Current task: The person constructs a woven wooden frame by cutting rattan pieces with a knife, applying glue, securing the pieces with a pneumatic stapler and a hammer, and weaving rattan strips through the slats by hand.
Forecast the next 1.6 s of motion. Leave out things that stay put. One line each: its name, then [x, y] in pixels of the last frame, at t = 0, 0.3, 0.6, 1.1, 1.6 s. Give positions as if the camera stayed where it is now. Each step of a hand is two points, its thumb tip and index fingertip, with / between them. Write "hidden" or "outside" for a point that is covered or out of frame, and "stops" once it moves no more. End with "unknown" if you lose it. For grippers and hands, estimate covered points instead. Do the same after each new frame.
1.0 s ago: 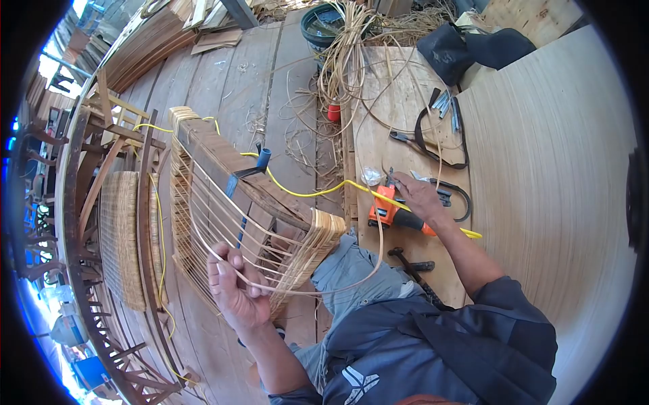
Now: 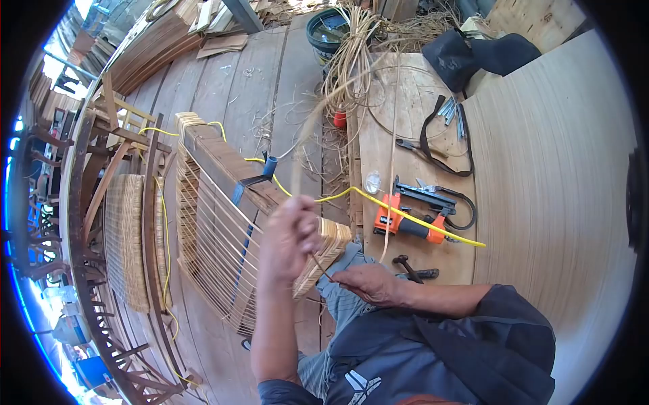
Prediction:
long thin rattan strip: [317, 263] [253, 299] [253, 299] [292, 336] [285, 325]
left hand: [293, 198]/[310, 199] [128, 313]/[128, 308] [150, 392]/[150, 391] [271, 342]/[272, 340] [268, 350]/[269, 358]
right hand: [343, 287]/[332, 281] [340, 264]/[336, 256] [336, 246]/[332, 242] [308, 329]/[312, 319] [312, 290]/[318, 279]

